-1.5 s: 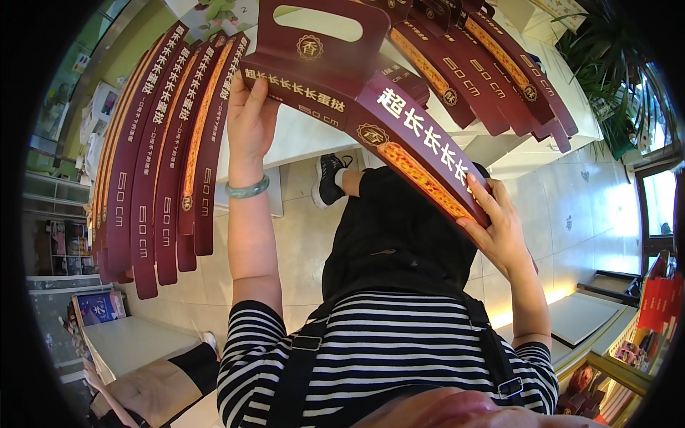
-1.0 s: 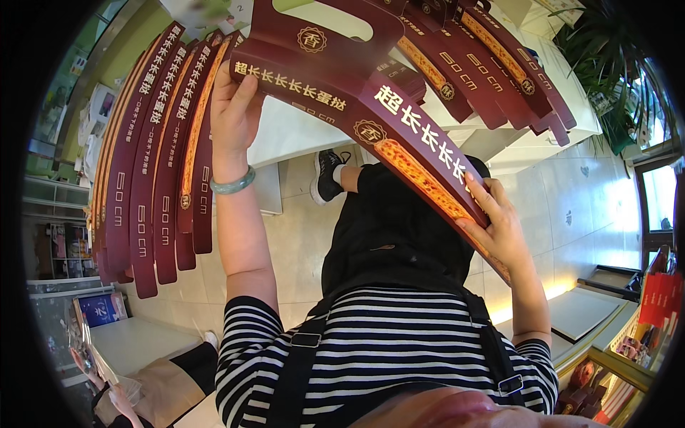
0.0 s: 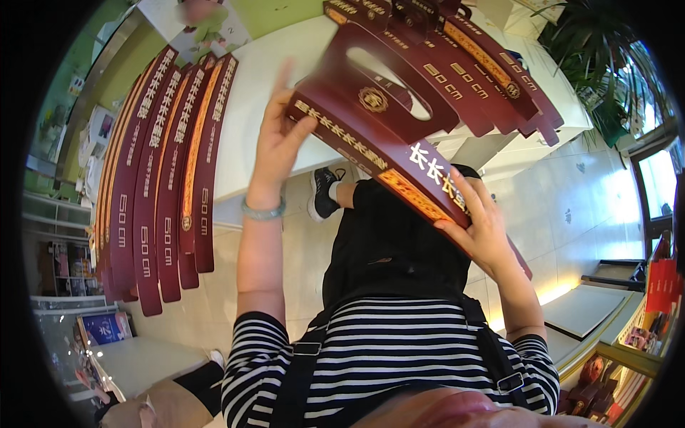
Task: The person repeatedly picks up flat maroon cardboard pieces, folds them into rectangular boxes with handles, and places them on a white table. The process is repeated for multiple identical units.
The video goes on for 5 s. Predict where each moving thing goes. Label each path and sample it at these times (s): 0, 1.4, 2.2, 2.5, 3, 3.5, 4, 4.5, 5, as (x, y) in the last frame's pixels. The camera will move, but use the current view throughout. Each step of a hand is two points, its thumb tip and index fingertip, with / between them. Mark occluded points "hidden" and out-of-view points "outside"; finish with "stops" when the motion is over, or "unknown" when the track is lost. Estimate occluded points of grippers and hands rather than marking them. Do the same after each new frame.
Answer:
long maroon egg tart box: (428, 187) (474, 57) (458, 61) stops
maroon cardboard handle sleeve: (362, 112) (447, 6) hidden hidden hidden hidden hidden hidden hidden
maroon cardboard handle sleeve: hidden (351, 96) (342, 130) (378, 141) (378, 150) (346, 166) (366, 212) (382, 196) (375, 211)
left hand: (304, 111)/(284, 73) (303, 186)/(295, 160) (326, 189)/(337, 142) (313, 178)/(305, 143) (324, 177)/(366, 163) (354, 210)/(359, 184) (297, 179)/(303, 143) (362, 191)/(360, 180) (343, 183)/(337, 162)
right hand: (440, 224)/(458, 167) (452, 61)/(460, 25) (345, 223)/(341, 153) (433, 158)/(417, 134) (422, 152)/(408, 138) (396, 171)/(408, 127) (410, 198)/(393, 184) (391, 188)/(382, 151) (397, 186)/(394, 179)

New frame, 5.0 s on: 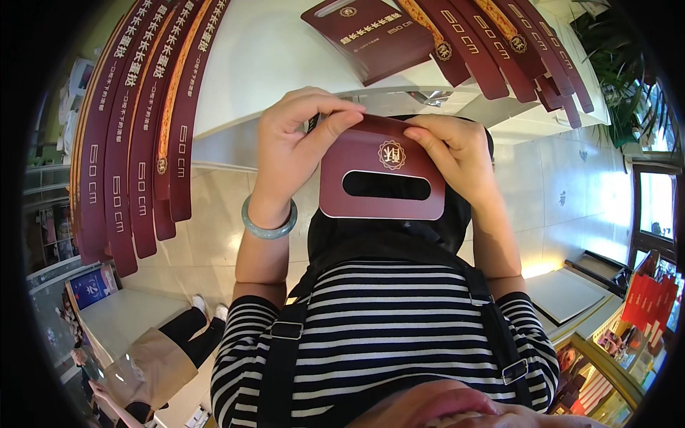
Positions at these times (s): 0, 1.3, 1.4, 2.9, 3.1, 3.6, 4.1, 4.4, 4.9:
maroon cardboard handle sleeve: (385, 158) (377, 132) (376, 132) (449, 117) (438, 115) (437, 125) (396, 116) (396, 107) (361, 19)
left hand: (350, 120)/(344, 94) (371, 131)/(365, 110) (367, 126)/(360, 105) (404, 161)/(369, 87) (398, 176)/(370, 97) (388, 164)/(395, 116) (383, 120)/(380, 102) (347, 105)/(343, 92) (202, 94)/(177, 76)
right hand: (410, 131)/(407, 124) (402, 133)/(403, 111) (407, 135)/(408, 106) (446, 132)/(464, 136) (436, 128)/(451, 134) (426, 138)/(431, 127) (419, 146)/(442, 104) (422, 135)/(426, 119) (378, 48)/(421, 12)

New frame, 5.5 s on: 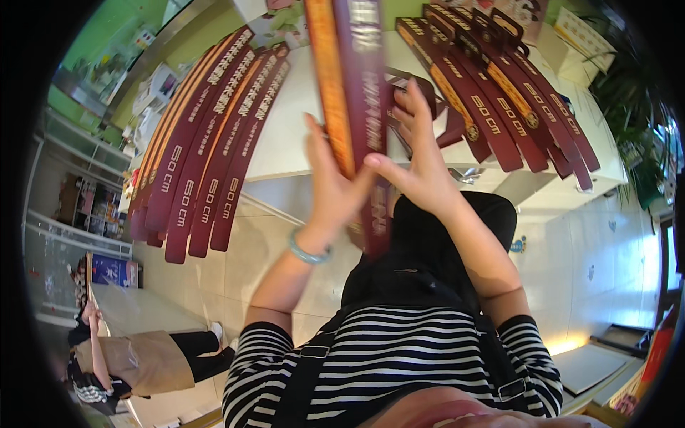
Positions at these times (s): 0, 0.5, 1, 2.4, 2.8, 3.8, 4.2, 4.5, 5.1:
maroon cardboard handle sleeve: (412, 105) (412, 105) (400, 111) (390, 123) (439, 165) (463, 16) (473, 45) hidden hidden
long maroon egg tart box: (353, 96) (449, 223) (498, 216) (466, 197) (467, 206) (499, 82) (492, 84) (485, 102) (485, 102)
maroon cardboard handle sleeve: (411, 109) (411, 109) (411, 109) (411, 109) (411, 109) (411, 109) (411, 109) (402, 116) (405, 176)
left hand: (376, 161)/(307, 118) (405, 181)/(427, 160) (367, 95)/(370, 101) (338, 100)/(345, 81) (402, 141)/(377, 113) (431, 50)/(444, 39) (396, 81)/(403, 60) (360, 145)/(356, 124) (378, 184)/(385, 165)
right hand: (367, 162)/(414, 88) (472, 295)/(483, 213) (495, 235)/(524, 180) (474, 242)/(499, 175) (454, 219)/(490, 148) (509, 110)/(520, 71) (458, 87)/(461, 57) (410, 151)/(407, 135) (435, 186)/(448, 157)

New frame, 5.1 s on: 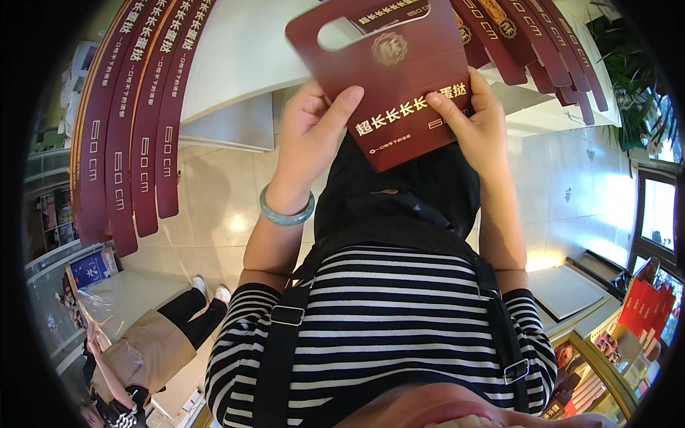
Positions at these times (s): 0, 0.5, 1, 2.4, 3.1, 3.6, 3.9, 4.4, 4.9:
maroon cardboard handle sleeve: (394, 86) (414, 73) (381, 63) (408, 153) (422, 120) (407, 127) (397, 99) (422, 119) (428, 110)
left hand: (351, 97)/(359, 71) (363, 106)/(383, 78) (360, 126)/(361, 72) (367, 109)/(366, 97) (377, 126)/(374, 106) (407, 134)/(398, 106) (385, 98)/(373, 77) (376, 120)/(363, 75) (399, 108)/(395, 87)
right hand: (428, 98)/(443, 62) (443, 90)/(439, 74) (384, 141)/(398, 74) (424, 128)/(421, 119) (452, 127)/(470, 130) (421, 124)/(426, 106) (434, 134)/(441, 101) (451, 133)/(459, 117) (442, 129)/(442, 113)

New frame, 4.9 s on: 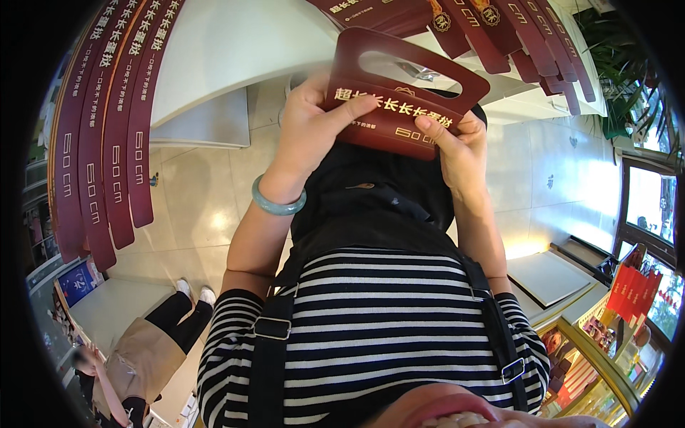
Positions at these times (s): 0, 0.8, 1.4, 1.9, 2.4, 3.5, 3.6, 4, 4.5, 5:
maroon cardboard handle sleeve: (401, 102) (418, 105) (408, 115) (402, 122) (360, 69) outside outside outside outside outside
long maroon egg tart box: (59, 102) (59, 102) (59, 102) (59, 102) (59, 102) (59, 105) hidden hidden (548, 93) (466, 102)
left hand: (371, 100)/(366, 77) (364, 120)/(329, 63) (372, 154)/(336, 93) (360, 161)/(361, 116) (319, 58)/(305, 47) unknown
right hand: (419, 120)/(419, 103) (420, 125)/(428, 103) (401, 133)/(407, 114) (392, 142)/(397, 128) (389, 113)/(393, 87) (407, 23)/outside (407, 34)/outside (272, 105)/outside (522, 158)/(562, 110) (472, 185)/(499, 139)

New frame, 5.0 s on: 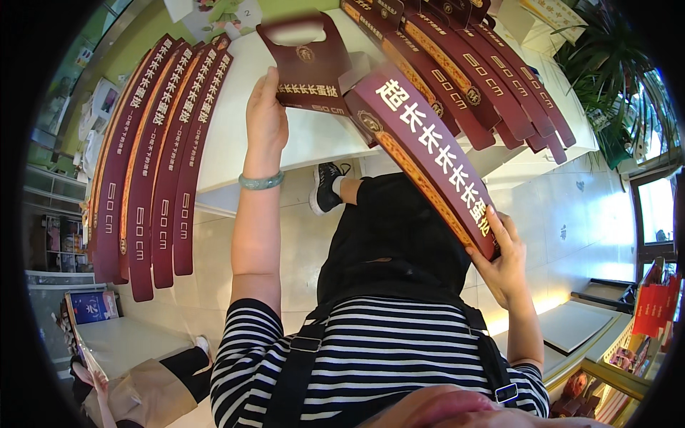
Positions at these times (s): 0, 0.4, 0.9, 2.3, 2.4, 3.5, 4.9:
maroon cardboard handle sleeve: (308, 71) (297, 65) (314, 65) (314, 71) (310, 67) (311, 63) (414, 29)
long maroon egg tart box: (449, 182) (447, 192) (455, 191) (457, 198) (453, 195) (448, 193) (451, 102)
left hand: (271, 69)/(285, 67) (244, 59)/(257, 54) (266, 52)/(277, 36) (262, 64)/(274, 59) (265, 62)/(278, 59) (256, 49)/(268, 36) (402, 114)/(386, 77)
right hand: (472, 248)/(489, 205) (476, 246)/(483, 201) (477, 246)/(487, 208) (472, 251)/(482, 210) (470, 252)/(482, 209) (478, 244)/(484, 204) (471, 149)/(489, 94)

